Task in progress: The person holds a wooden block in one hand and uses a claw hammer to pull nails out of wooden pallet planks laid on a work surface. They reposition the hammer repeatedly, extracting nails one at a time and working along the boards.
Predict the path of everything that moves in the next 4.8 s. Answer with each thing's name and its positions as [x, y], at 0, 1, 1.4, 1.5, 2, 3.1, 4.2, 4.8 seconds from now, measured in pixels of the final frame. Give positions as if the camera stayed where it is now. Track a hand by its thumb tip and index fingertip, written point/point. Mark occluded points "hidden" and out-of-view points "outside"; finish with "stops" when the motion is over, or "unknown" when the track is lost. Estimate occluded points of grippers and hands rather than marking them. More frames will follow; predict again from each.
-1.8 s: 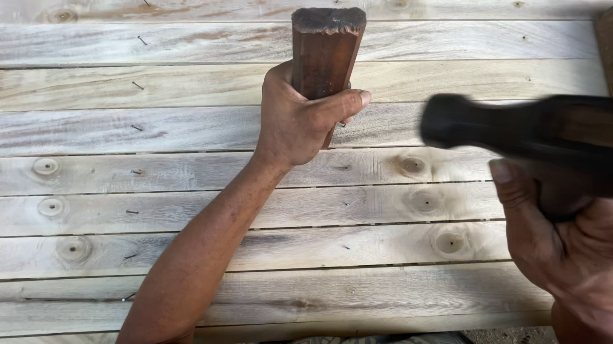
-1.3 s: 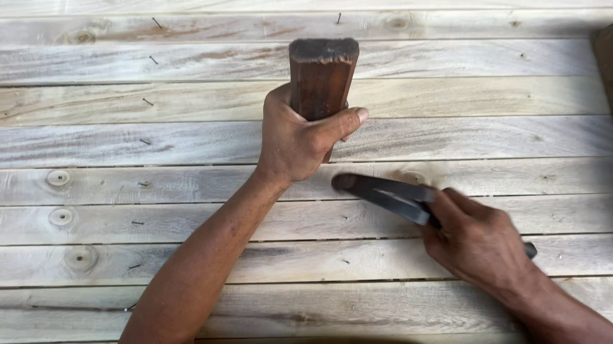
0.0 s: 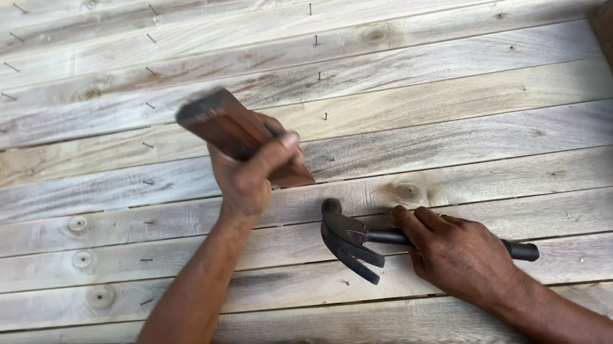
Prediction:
dark wooden wedge block: [241, 134] [247, 137] [258, 138] [235, 130] [243, 133] [188, 136] [263, 102] [267, 38]
black claw hammer: [375, 237] [445, 167] [525, 86] [540, 89] [550, 82] [390, 167] [380, 170] [388, 165]
left hand: [290, 134]/[284, 128] [296, 144]/[291, 149] [305, 145]/[300, 149] [287, 134]/[286, 137] [295, 138]/[293, 137] [271, 134]/[262, 129] [310, 105]/[288, 128] [313, 51]/[307, 64]
right hand: [416, 245]/[398, 209] [431, 216]/[440, 206] [462, 152]/[470, 142] [448, 136]/[460, 136] [456, 133]/[468, 134] [406, 192]/[417, 182] [393, 200]/[406, 192] [391, 192]/[408, 176]

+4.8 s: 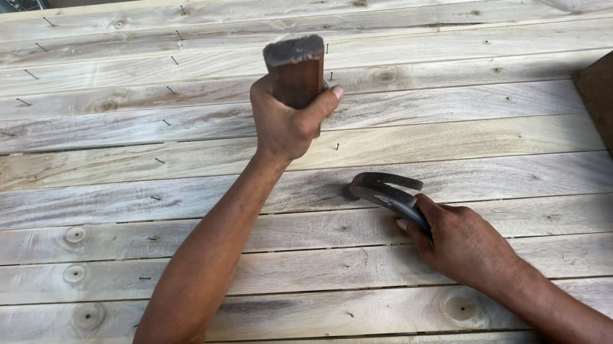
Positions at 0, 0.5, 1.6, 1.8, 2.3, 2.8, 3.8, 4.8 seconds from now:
dark wooden wedge block: [296, 76] [295, 82] [283, 85] [293, 86] [296, 85] [186, 179] outside [74, 281]
black claw hammer: [397, 199] [410, 168] [431, 92] [413, 107] [378, 134] [379, 126] [325, 294] [244, 194]
left hand: [338, 91]/[330, 101] [337, 98]/[330, 111] [326, 98]/[320, 107] [333, 101]/[324, 117] [339, 103]/[329, 103] [245, 180]/[230, 172] outside [114, 311]/[110, 311]
right hand: [400, 225]/[416, 210] [416, 198]/[437, 188] [421, 142]/[442, 149] [404, 141]/[420, 154] [388, 170]/[406, 161] [395, 164]/[413, 153] [362, 321]/[347, 287] [278, 308]/[296, 286]

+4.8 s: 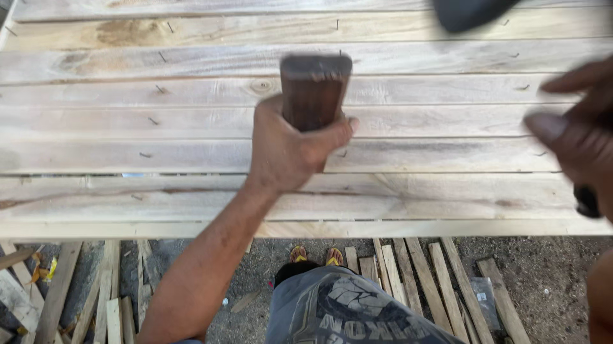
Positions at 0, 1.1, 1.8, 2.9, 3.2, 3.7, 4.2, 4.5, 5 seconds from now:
dark wooden wedge block: [314, 96] [315, 117] [320, 113] [318, 112] [316, 164] [244, 188] [319, 87] [332, 77] [340, 68]
black claw hammer: [498, 11] [569, 27] [523, 167] [440, 188] [403, 190] [422, 171] [420, 162] [471, 118] outside
left hand: [352, 125]/[337, 132] [344, 143]/[329, 150] [342, 146]/[329, 149] [341, 147]/[329, 150] [346, 171]/[341, 162] [321, 162]/[307, 150] [341, 115]/[337, 106] [355, 108]/[347, 100] [354, 103]/[341, 103]
right hand: [504, 132]/[518, 114] [473, 97]/[487, 97] [470, 193]/[475, 186] [439, 208]/[440, 195] [430, 217]/[426, 195] [436, 203]/[441, 195] [436, 193]/[450, 189] [457, 164]/[472, 163] [487, 80]/[503, 81]

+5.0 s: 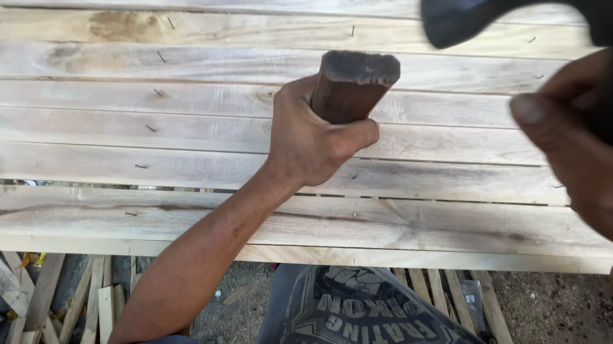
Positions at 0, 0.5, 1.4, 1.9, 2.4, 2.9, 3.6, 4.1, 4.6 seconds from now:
dark wooden wedge block: [351, 89] [343, 102] [331, 122] [313, 119] [312, 110] [217, 29] [354, 44] [353, 24] [348, 23]
black claw hammer: [575, 24] [546, 67] [502, 201] [407, 179] [403, 187] [400, 199] [415, 191] [433, 132] [533, 102]
left hand: [365, 128]/[350, 126] [363, 134]/[355, 128] [360, 138]/[358, 133] [355, 138]/[348, 141] [361, 140]/[348, 125] [329, 60]/[308, 45] [379, 80]/[366, 76] [377, 70]/[359, 74] [374, 67]/[361, 72]
right hand: [511, 113]/[528, 113] [489, 129]/[508, 119] [475, 215]/[480, 188] [427, 202]/[432, 169] [434, 216]/[435, 188] [422, 217]/[425, 185] [433, 219]/[432, 204] [429, 171]/[448, 173] [475, 160]/[494, 183]

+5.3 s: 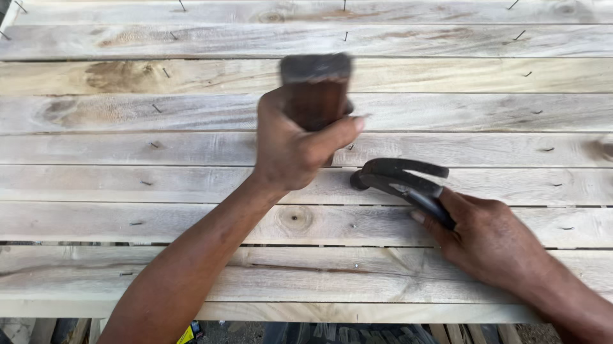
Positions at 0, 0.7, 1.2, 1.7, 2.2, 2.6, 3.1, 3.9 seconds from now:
dark wooden wedge block: [316, 96] [330, 131] [48, 204] outside outside [16, 193] outside outside
black claw hammer: [410, 189] [406, 182] [423, 168] [336, 237] [274, 237] [279, 230] [314, 227] [278, 255]
left hand: [357, 121]/[346, 123] [372, 161]/[356, 148] [150, 203]/[144, 159] [14, 269]/outside [15, 249]/[36, 227] [56, 226]/[64, 221] [23, 223]/[49, 228] [34, 224]/[47, 219]
right hand: [418, 220]/[431, 210] [423, 221]/[435, 197] [440, 214]/[452, 196] [363, 253]/[360, 227] [250, 278]/[271, 250] [291, 278]/[314, 260] [302, 256]/[323, 243] [265, 258]/[271, 242]

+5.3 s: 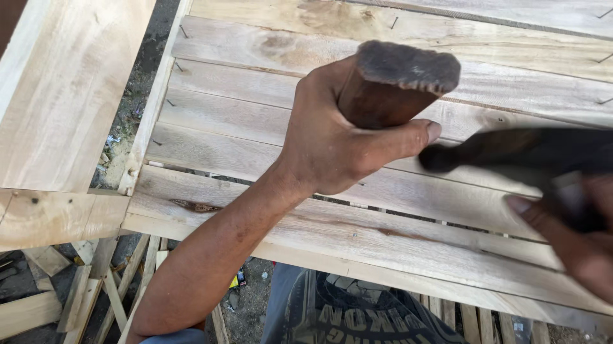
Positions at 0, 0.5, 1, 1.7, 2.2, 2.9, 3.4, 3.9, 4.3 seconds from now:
dark wooden wedge block: [395, 88] [387, 90] [374, 73] [355, 86] [328, 91] [321, 102] [360, 12] [385, 19] [378, 19]
black claw hammer: [551, 172] [571, 20] [497, 118] [433, 203] [436, 204] [402, 233] [428, 198] [436, 201] outside
left hand: [426, 133]/[420, 92] [416, 137]/[407, 110] [410, 123]/[389, 112] [400, 130]/[379, 127] [386, 126]/[371, 116] [375, 129]/[365, 115] [449, 67]/[419, 66] [430, 62]/[410, 60] [427, 47]/[406, 56]
right hand: [511, 212]/[525, 203] [539, 100]/[559, 97] unknown

